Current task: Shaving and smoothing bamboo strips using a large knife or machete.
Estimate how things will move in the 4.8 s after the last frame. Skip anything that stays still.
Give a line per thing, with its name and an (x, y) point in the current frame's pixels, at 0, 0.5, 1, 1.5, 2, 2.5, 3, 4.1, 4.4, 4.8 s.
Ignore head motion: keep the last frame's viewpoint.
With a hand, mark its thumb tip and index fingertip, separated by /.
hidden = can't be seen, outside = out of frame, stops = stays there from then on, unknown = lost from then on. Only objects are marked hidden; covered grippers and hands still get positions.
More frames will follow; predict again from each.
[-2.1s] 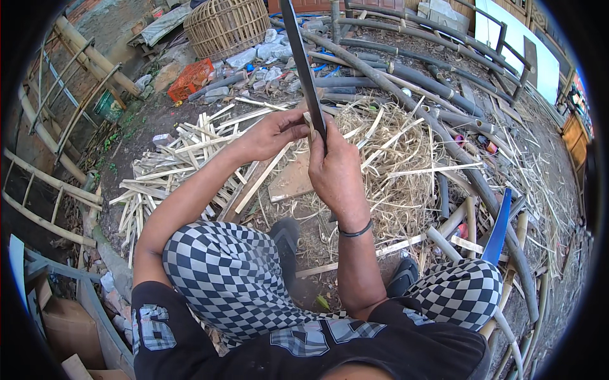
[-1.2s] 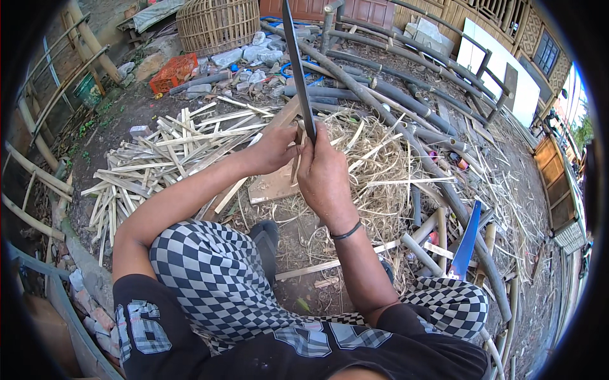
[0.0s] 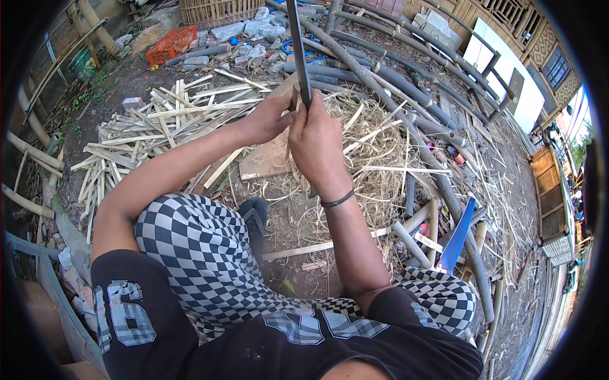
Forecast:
dark-bladed machete: (300, 59) (288, 64) (287, 62) (287, 63) (284, 66) (290, 64) (299, 67) (279, 74) (274, 82) (271, 86)
pale bamboo strip: (292, 114) (288, 108) (283, 108) (282, 107) (281, 109) (287, 108) (287, 86) (276, 104) (275, 99) (266, 106)
left hand: (298, 116)/(302, 104) (292, 126)/(297, 105) (283, 136)/(288, 119) (279, 138)/(282, 121) (274, 145)/(272, 115) (280, 134)/(275, 122) (284, 112)/(283, 102) (276, 95)/(265, 83) (273, 86)/(263, 76) (265, 90)/(254, 81)
right hand: (301, 110)/(305, 99) (293, 109)/(301, 93) (291, 118)/(303, 95) (292, 118)/(305, 94) (292, 119)/(299, 107) (292, 121)/(299, 111) (291, 118)/(297, 107) (284, 120)/(285, 112) (278, 126)/(282, 123) (278, 125)/(278, 118)

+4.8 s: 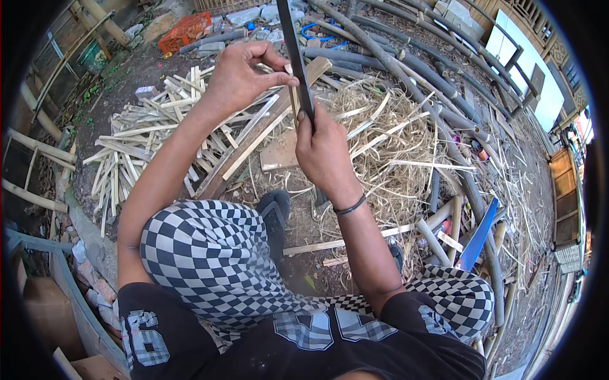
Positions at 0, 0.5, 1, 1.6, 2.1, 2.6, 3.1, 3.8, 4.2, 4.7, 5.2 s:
dark-bladed machete: (299, 72) (299, 75) (292, 82) (298, 109) (297, 114) (290, 118) (295, 121) (276, 104) (276, 108) (299, 135) (312, 140)
pale bamboo strip: (294, 95) (295, 95) (289, 96) (290, 105) (289, 105) (300, 111) (283, 103) (278, 104) (275, 103) (286, 103) (298, 100)
left hand: (293, 77)/(280, 67) (285, 75)/(275, 65) (276, 80)/(267, 69) (253, 83)/(244, 73) (253, 73)/(244, 62) (275, 90)/(269, 77) (243, 59)/(232, 51) (242, 61)/(231, 53) (237, 60)/(226, 51) (249, 57)/(240, 48) (267, 59)/(264, 45)
right hand: (307, 117)/(307, 109) (301, 120)/(305, 113) (296, 126)/(299, 124) (301, 145)/(302, 138) (297, 143)/(297, 145) (293, 156)/(295, 151) (295, 150)/(298, 147) (289, 149)/(292, 140) (290, 153)/(291, 146) (306, 167)/(307, 162) (308, 161)/(307, 165)

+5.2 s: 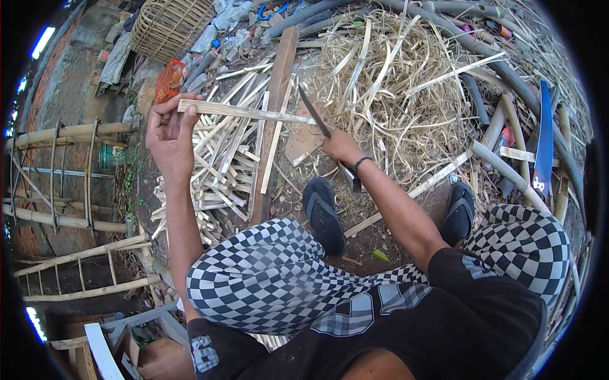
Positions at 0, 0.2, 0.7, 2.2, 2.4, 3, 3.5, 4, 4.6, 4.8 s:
dark-bladed machete: (317, 118) (290, 94) (238, 60) (233, 87) (230, 90) (236, 90) (230, 89) (227, 92) (222, 100) (224, 106)
pale bamboo strip: (247, 113) (246, 110) (271, 125) (281, 128) (280, 129) (279, 126) (276, 130) (277, 132) (267, 137) (268, 140)
left hand: (191, 107)/(180, 99) (210, 103)/(192, 91) (254, 117)/(249, 98) (282, 130)/(289, 102) (280, 131)/(287, 101) (281, 131)/(290, 106) (275, 131)/(284, 102) (274, 130)/(284, 103) (265, 131)/(276, 108) (264, 132)/(275, 109)
right hand: (325, 140)/(328, 142) (303, 120)/(309, 124) (275, 120)/(264, 100) (280, 139)/(269, 115) (278, 141)/(266, 116) (282, 143)/(268, 112) (276, 146)/(259, 111) (271, 146)/(254, 115) (272, 150)/(255, 121) (273, 153)/(253, 121)

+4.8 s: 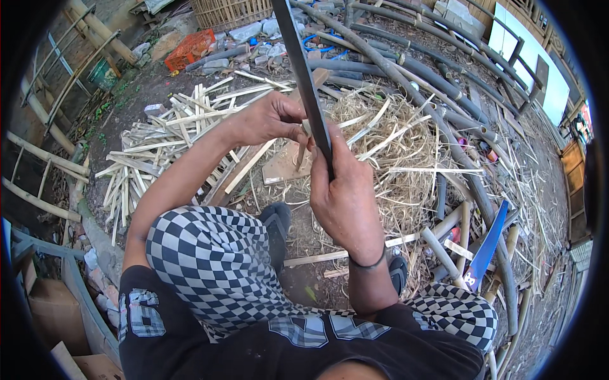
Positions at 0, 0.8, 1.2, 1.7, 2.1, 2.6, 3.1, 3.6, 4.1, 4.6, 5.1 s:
dark-bladed machete: (308, 97) (306, 86) (308, 89) (307, 89) (312, 93) (306, 91) (296, 85) (283, 86) (260, 107) (246, 93) (280, 111)
pale bamboo strip: (304, 142) (299, 142) (300, 142) (300, 145) (298, 143) (297, 128) (293, 117) (281, 102) (283, 124) stops
left hand: (306, 135)/(322, 125) (306, 132)/(317, 124) (306, 133)/(317, 123) (306, 139)/(311, 136) (301, 136)/(307, 139) (305, 142)/(307, 135) (303, 137)/(303, 127) (267, 86)/(270, 77) (237, 79)/(236, 72) (241, 91)/(239, 86) (239, 88)/(240, 83)
right hand: (321, 151)/(319, 121) (326, 154)/(324, 117) (325, 152)/(322, 119) (327, 156)/(328, 116) (333, 154)/(334, 112) (325, 152)/(325, 117) (315, 144)/(315, 116) (297, 150)/(300, 128) (288, 163)/(285, 147) (278, 153)/(277, 138) (288, 159)/(288, 150)

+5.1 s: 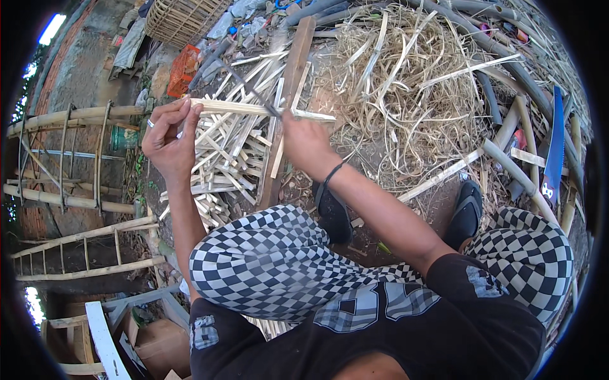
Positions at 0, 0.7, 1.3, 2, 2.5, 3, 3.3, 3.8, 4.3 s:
dark-bladed machete: (255, 93) (308, 113) (259, 98) (225, 76) (230, 65) (239, 56) (238, 63) (237, 65) (244, 67)
pale bamboo strip: (259, 110) (258, 111) (254, 110) (240, 103) (248, 102) (255, 104) (266, 103) (275, 107) (281, 106)
left hand: (194, 108)/(189, 104) (187, 111)/(183, 112) (205, 110)/(192, 103) (235, 109)/(222, 87) (258, 107)/(254, 86) (272, 113)/(268, 88) (278, 115)/(275, 90) (285, 120)/(281, 100) (289, 122)/(275, 108)
right hand: (289, 133)/(287, 123) (325, 140)/(327, 135) (283, 129)/(290, 126) (267, 129)/(268, 116) (267, 126)/(266, 113) (274, 125)/(265, 81) (272, 123)/(261, 78) (279, 126)/(266, 85) (282, 126)/(276, 87)

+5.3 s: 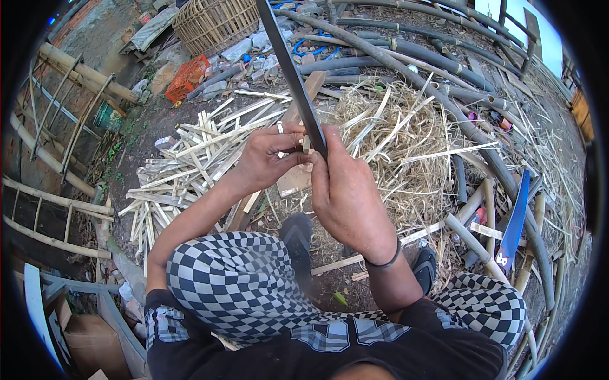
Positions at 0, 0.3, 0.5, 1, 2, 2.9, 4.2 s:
dark-bladed machete: (299, 92) (299, 95) (299, 94) (296, 91) (279, 99) (288, 136) (288, 146)
pale bamboo strip: (306, 144) (306, 145) (306, 141) (301, 136) (287, 130) (282, 139) (277, 145)
left hand: (307, 155)/(302, 142) (307, 155)/(305, 142) (307, 153)/(303, 139) (305, 152)/(301, 140) (279, 128)/(281, 121) (250, 122)/(247, 120) (221, 127)/(212, 124)
right hand: (317, 160)/(324, 127) (318, 161)/(322, 130) (318, 155)/(318, 127) (314, 155)/(314, 126) (305, 156)/(304, 123) (306, 171)/(313, 154) (300, 177)/(303, 182)

